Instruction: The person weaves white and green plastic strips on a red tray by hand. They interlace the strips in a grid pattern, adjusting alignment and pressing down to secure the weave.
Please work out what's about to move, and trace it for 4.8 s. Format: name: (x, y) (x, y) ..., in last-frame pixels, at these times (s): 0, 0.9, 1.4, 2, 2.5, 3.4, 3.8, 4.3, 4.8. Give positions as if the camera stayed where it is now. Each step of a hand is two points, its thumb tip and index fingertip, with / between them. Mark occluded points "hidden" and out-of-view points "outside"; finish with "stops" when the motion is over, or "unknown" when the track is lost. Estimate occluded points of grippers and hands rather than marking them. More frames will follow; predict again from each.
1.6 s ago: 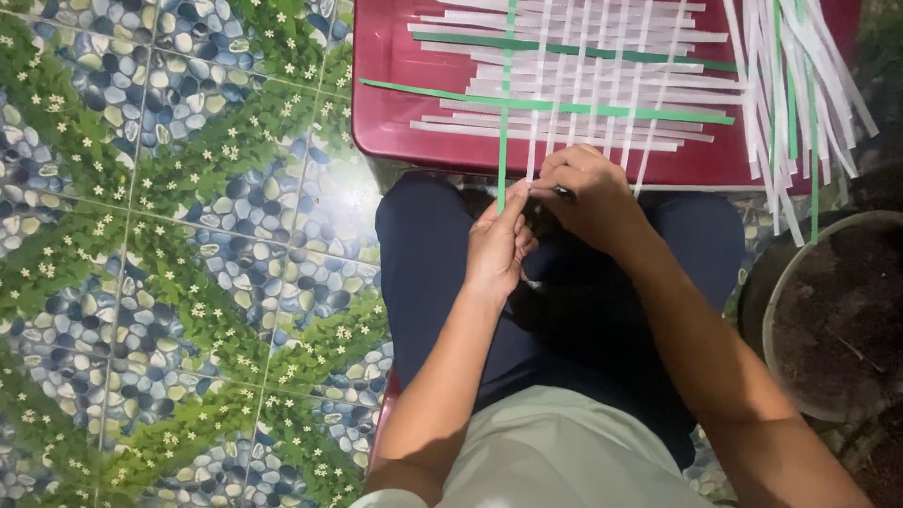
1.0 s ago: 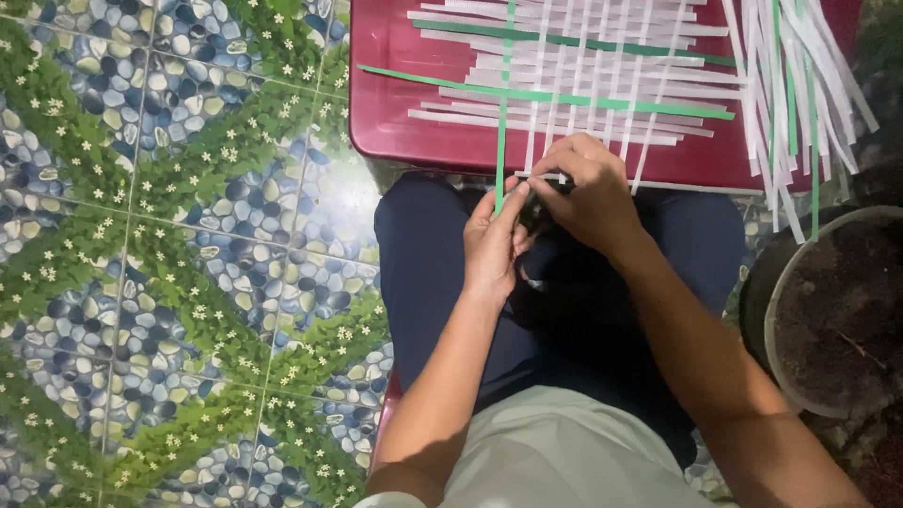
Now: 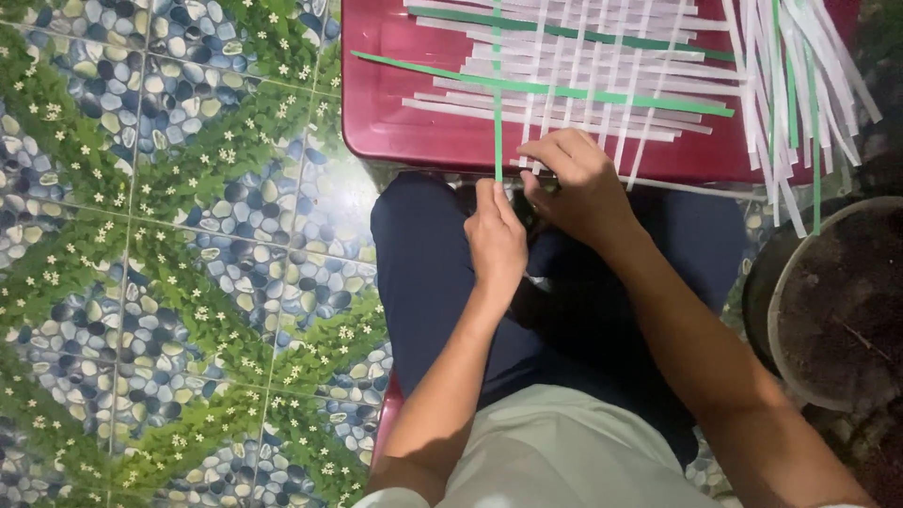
woven mat of white and green strips: (576, 63) (590, 72) (590, 75) (587, 77) (588, 76) (581, 86) stops
white plastic strip: (646, 182) (647, 197) (646, 194) (644, 194) (645, 194) (638, 202) (635, 185) stops
green plastic strip: (498, 92) (514, 90) (514, 93) (515, 95) (517, 96) (509, 106) stops
left hand: (496, 189)/(503, 194) (502, 183)/(511, 193) (503, 186)/(511, 197) (503, 189)/(513, 199) (503, 191)/(515, 197) (499, 202)/(508, 215) (497, 207)/(506, 222) stops
right hand: (523, 167)/(521, 154) (519, 162)/(519, 164) (521, 170)/(520, 162) (520, 173)/(528, 161) (515, 165)/(528, 148) (523, 180)/(519, 179) stops

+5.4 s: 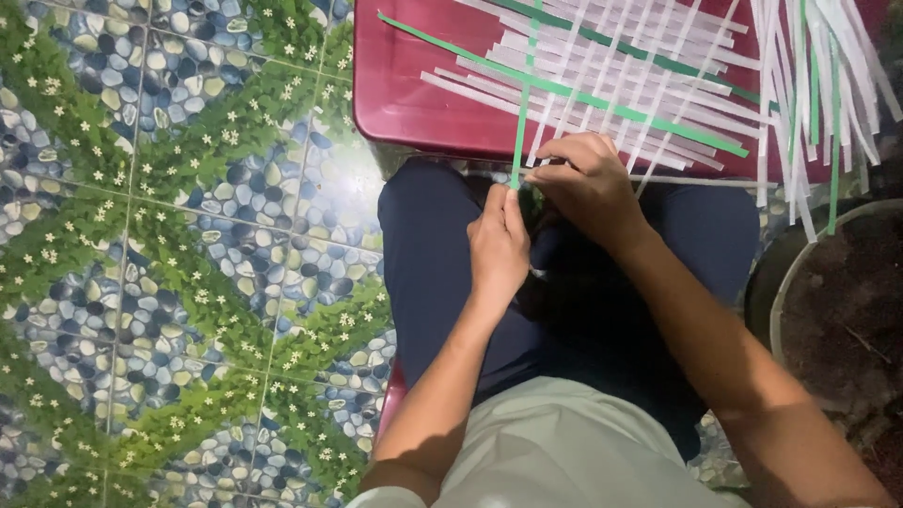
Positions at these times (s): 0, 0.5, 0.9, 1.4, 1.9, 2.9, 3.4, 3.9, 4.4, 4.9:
white plastic strip: (652, 178) (648, 177) (650, 179) (656, 177) (647, 191) (655, 200) (654, 194) (705, 195) (720, 192) (724, 174)
left hand: (508, 193)/(517, 212) (508, 191)/(516, 210) (511, 184)/(522, 206) (504, 181)/(515, 196) (511, 194)/(501, 193) (501, 180)/(520, 204) (503, 170)/(513, 200) (506, 187)/(513, 209) (505, 193)/(508, 215) (505, 185)/(506, 207)
right hand: (534, 169)/(535, 172) (535, 168)/(531, 168) (529, 163)/(541, 150) (529, 167)/(534, 146) (531, 183)/(521, 172) (537, 171)/(520, 172) (529, 188)/(520, 165) (575, 189)/(572, 151) (575, 187)/(584, 124) (577, 170)/(588, 105)

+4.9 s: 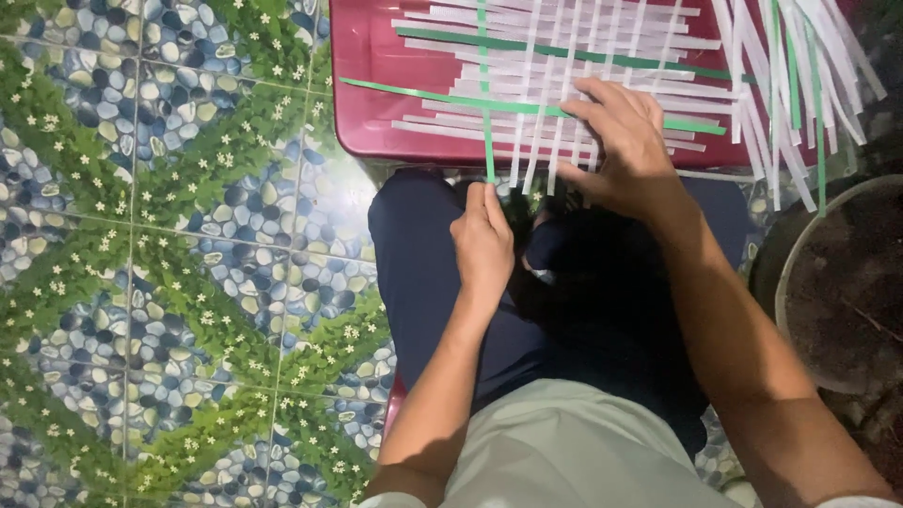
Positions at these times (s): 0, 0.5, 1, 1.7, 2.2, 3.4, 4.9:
white plastic strip: (683, 174) (695, 176) (668, 167) (668, 167) (668, 167) (668, 167) (630, 162)
left hand: (489, 192)/(492, 213) (485, 188)/(490, 209) (489, 182)/(493, 203) (487, 171)/(474, 178) (482, 24)/outside (484, 71)/(471, 12) (484, 69)/(474, 13)
right hand: (559, 172)/(563, 108) (562, 185)/(558, 114) (532, 135)/(528, 93) (505, 88)/(506, 28) (511, 83)/(503, 35) (547, 183)/(550, 161) (628, 163)/(627, 168)

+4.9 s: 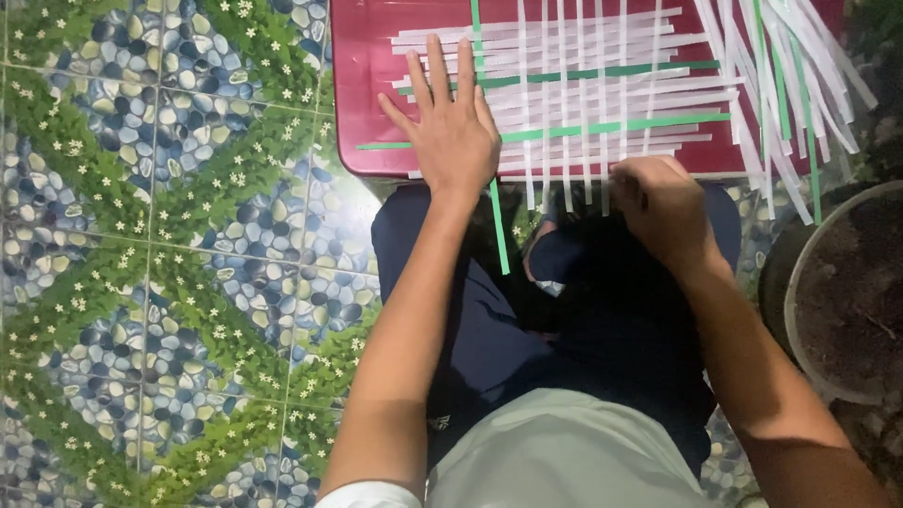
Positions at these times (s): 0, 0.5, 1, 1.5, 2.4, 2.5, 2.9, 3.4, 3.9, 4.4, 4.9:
white plastic strip: (607, 178) (626, 179) (615, 179) (611, 178) (612, 177) (613, 178) (599, 174) (591, 172) (588, 167) (584, 166) (570, 172)
right hand: (617, 177)/(616, 181) (523, 195)/(525, 175) (513, 188)/(513, 179) (502, 187)/(501, 183) (506, 178)/(499, 181) (505, 183)/(505, 181) (608, 184)/(605, 173) (594, 170)/(601, 176) (596, 165)/(601, 168) (589, 162)/(596, 159) (581, 191)/(572, 169)

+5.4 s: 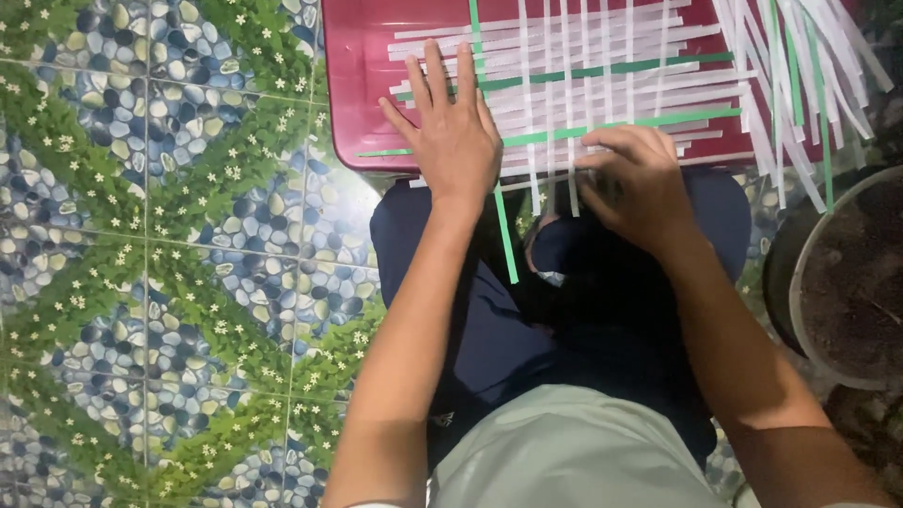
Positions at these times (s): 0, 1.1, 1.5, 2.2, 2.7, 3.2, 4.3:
white plastic strip: (576, 174) (585, 171) (583, 175) (571, 174) (567, 176) (560, 178) (538, 172)
green plastic strip: (485, 113) (485, 98) (483, 97) (482, 76) (481, 48) (483, 95) (480, 94)
left hand: (474, 95)/(463, 42) (473, 95)/(464, 42) (475, 94)/(464, 42) (500, 89)/(462, 42) (523, 81)/(462, 39) (468, 88)/(454, 37) (466, 85)/(451, 33)
right hand: (578, 181)/(581, 169) (731, 167)/(750, 136) (756, 162)/(752, 145) (705, 162)/(710, 154) (695, 160)/(701, 155) (655, 152)/(674, 139) (556, 187)/(538, 133)

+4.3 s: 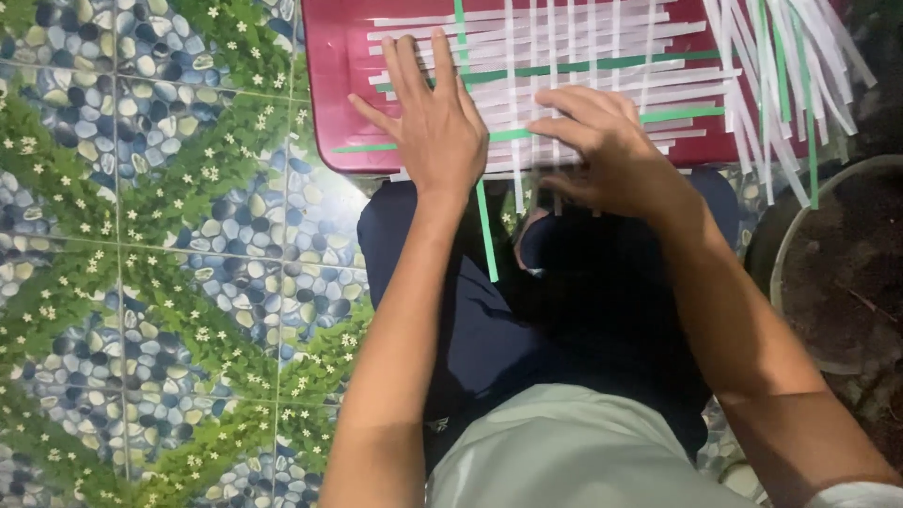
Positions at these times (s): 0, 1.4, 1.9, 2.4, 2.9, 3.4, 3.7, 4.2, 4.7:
woven mat of white and green strips: (545, 96) (540, 92) (541, 87) (533, 83) (534, 85) (528, 78) (522, 75) (508, 59) (507, 62)
white plastic strip: (529, 172) (524, 174) (534, 168) (526, 161) (533, 163) (522, 160) (516, 161) (501, 141) (493, 141)
green plastic strip: (467, 93) (463, 88) (466, 86) (466, 84) (464, 81) (460, 74) (451, 31) outside (434, 35)
left hand: (453, 84)/(436, 29) (446, 87)/(430, 28) (451, 82)/(435, 24) (451, 81)/(434, 23) (442, 64)/(413, 15) (434, 14)/outside (460, 27)/outside (484, 28)/outside outside
right hand: (547, 187)/(529, 133) (524, 188)/(514, 95) (518, 171)/(497, 13) (511, 165)/(485, 10) (515, 80)/outside (509, 68)/outside (501, 58)/outside (495, 39)/outside (501, 56)/outside

